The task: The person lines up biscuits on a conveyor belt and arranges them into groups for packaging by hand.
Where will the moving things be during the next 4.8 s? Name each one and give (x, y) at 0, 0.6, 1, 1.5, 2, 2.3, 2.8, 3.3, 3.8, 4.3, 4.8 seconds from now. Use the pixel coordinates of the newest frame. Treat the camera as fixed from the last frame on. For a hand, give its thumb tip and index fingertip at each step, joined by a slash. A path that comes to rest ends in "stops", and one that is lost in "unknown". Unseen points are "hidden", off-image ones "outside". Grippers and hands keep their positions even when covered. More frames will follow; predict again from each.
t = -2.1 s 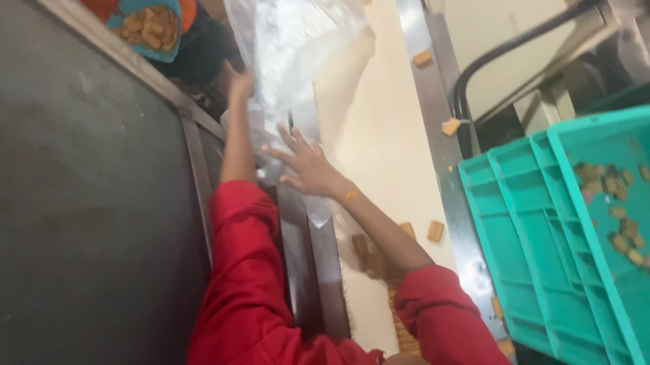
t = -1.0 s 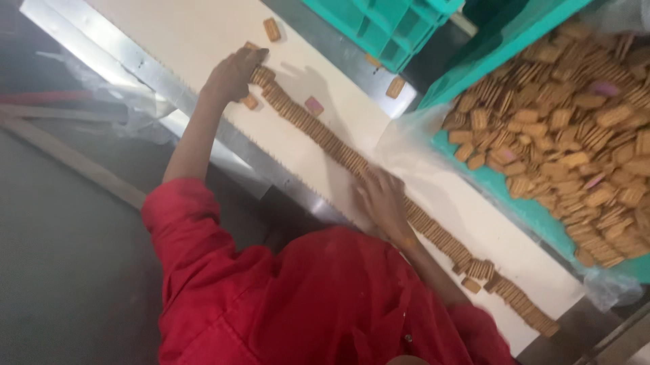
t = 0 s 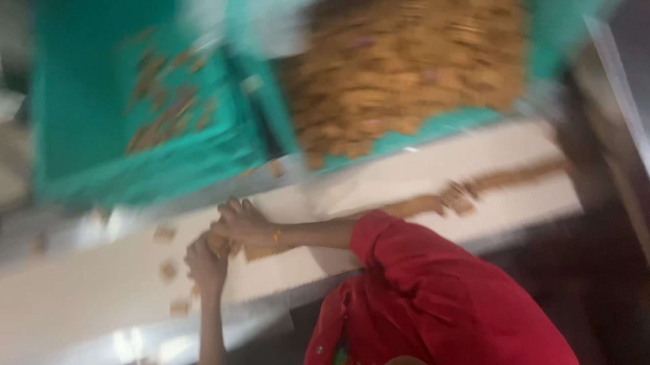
stack of biscuits: (220, 241) outside outside outside hidden hidden hidden hidden hidden hidden hidden
stack of biscuits: (269, 249) (269, 249) (269, 249) (269, 249) (269, 249) (269, 249) (296, 283) (294, 289) (308, 308) (479, 265) outside
left hand: (230, 243)/(211, 230) outside (628, 172)/outside outside (321, 229)/(314, 226) (246, 312)/(241, 295) (286, 274)/(269, 269) (304, 290)/(281, 281) (323, 294)/(303, 291) (455, 256)/(452, 239) outside
right hand: (234, 233)/(222, 225) outside (646, 189)/outside outside (517, 231)/(502, 222) (371, 279)/(360, 271) (330, 272)/(314, 251) (326, 263)/(300, 257) (327, 285)/(306, 277) (462, 252)/(461, 227) (639, 243)/outside

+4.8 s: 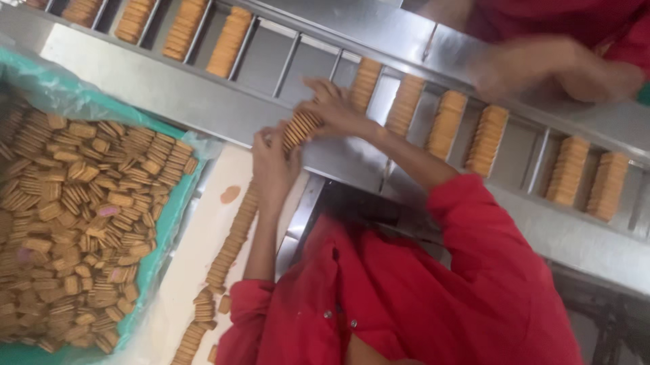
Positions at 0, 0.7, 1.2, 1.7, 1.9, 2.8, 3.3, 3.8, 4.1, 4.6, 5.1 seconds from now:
stack of biscuits: (301, 128) (291, 86) hidden hidden hidden hidden hidden hidden hidden hidden hidden
stack of biscuits: outside outside outside outside outside (493, 187) (491, 147) hidden hidden hidden hidden
left hand: (300, 152)/(283, 124) (262, 198)/(257, 195) outside outside outside (484, 211)/(483, 186) (461, 203)/(450, 194) outside outside outside outside
right hand: (309, 143)/(299, 114) (325, 109)/(304, 94) outside outside outside (492, 187)/(482, 165) (527, 162)/(519, 137) outside outside outside outside

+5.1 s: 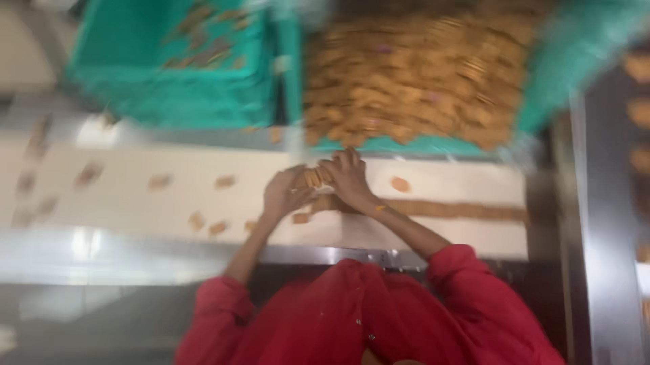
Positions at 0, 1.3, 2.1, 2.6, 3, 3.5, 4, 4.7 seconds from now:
stack of biscuits: (327, 204) (327, 204) (223, 242) (232, 236) (222, 253) (252, 247) (224, 268) (233, 243)
left hand: (310, 191)/(304, 169) (447, 213)/(449, 189) (224, 252)/(209, 220) (244, 256)/(228, 226) (248, 263)/(218, 241) (269, 256)/(246, 241) (230, 260)/(219, 252) (237, 224)/(216, 220)
right hand: (330, 179)/(322, 163) (647, 237)/(645, 220) (255, 237)/(250, 233) (262, 237)/(257, 221) (246, 238)/(220, 224) (266, 222)/(253, 216) (248, 255)/(222, 250) (252, 240)/(247, 234)

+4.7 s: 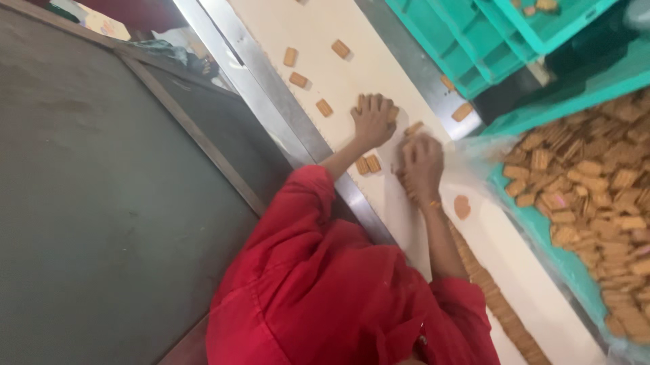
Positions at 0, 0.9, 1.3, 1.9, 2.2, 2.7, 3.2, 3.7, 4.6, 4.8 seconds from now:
stack of biscuits: (398, 137) (377, 137) (418, 178) outside outside outside outside hidden hidden hidden
stack of biscuits: (386, 195) (386, 195) (386, 195) (386, 195) (386, 195) (386, 195) (386, 195) (386, 195) (383, 225) (470, 364)
left hand: (396, 125)/(389, 103) (350, 127)/(357, 110) (392, 147)/(398, 132) outside outside outside outside (320, 153)/(335, 137) (373, 239)/(388, 222) outside
right hand: (406, 150)/(409, 143) (381, 136)/(389, 124) (420, 196)/(431, 179) outside outside outside outside (392, 322)/(398, 307) (398, 243)/(402, 233) outside

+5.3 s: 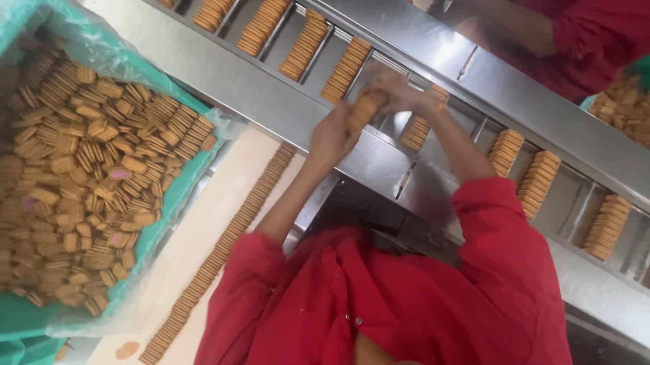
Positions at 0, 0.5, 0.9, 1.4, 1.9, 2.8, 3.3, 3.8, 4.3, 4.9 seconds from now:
stack of biscuits: (364, 109) (289, 101) hidden hidden hidden hidden hidden hidden hidden hidden
stack of biscuits: (166, 335) (166, 335) outside outside (216, 283) (556, 198) hidden hidden hidden hidden
single biscuit: hidden hidden hidden (212, 362) (212, 362) (212, 362) (212, 362) outside (231, 234) (268, 107)
left hand: (357, 131)/(347, 109) (160, 279)/(159, 278) outside outside (248, 263)/(219, 254) (519, 209)/(521, 198) (288, 293)/(274, 283) outside (242, 253)/(225, 248) (285, 122)/(266, 112)
right hand: (377, 121)/(358, 96) (292, 166)/(276, 149) (198, 358)/(176, 358) outside (252, 236)/(239, 232) (556, 181)/(533, 158) (343, 267)/(327, 257) (286, 251)/(269, 247) (360, 198)/(351, 192) (369, 226)/(359, 224)

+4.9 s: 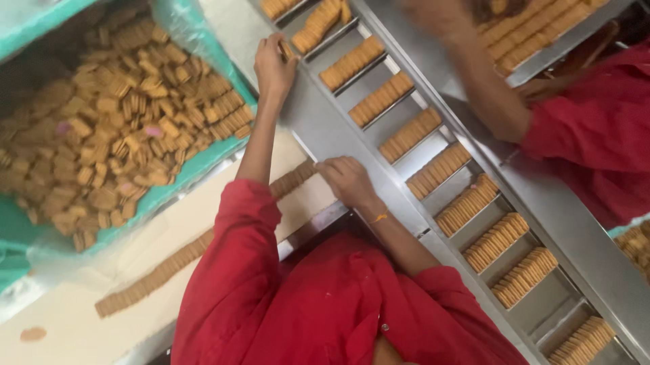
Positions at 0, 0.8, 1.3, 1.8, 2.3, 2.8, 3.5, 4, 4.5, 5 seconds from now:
stack of biscuits: (130, 295) (115, 322) (91, 331) (222, 258) (486, 298) (490, 250) hidden hidden hidden hidden
stack of biscuits: hidden hidden (188, 290) (188, 290) (188, 290) (188, 290) (188, 290) (169, 308) (158, 314) (124, 278)
left hand: (295, 60)/(282, 42) (81, 339)/(72, 329) (103, 341)/(79, 331) (229, 263)/(211, 248) (458, 309)/(484, 295) (454, 283)/(455, 277) (107, 364)/(103, 361) (159, 333)/(132, 323) (153, 330)/(132, 323) (121, 302)/(85, 300)
right hand: (324, 173)/(317, 166) (170, 302)/(153, 294) (97, 314)/(96, 312) (238, 250)/(221, 241) (473, 296)/(485, 275) (508, 274)/(514, 256) (267, 297)/(258, 289) (188, 306)/(176, 292) (164, 310)/(154, 311) (132, 296)/(114, 269)

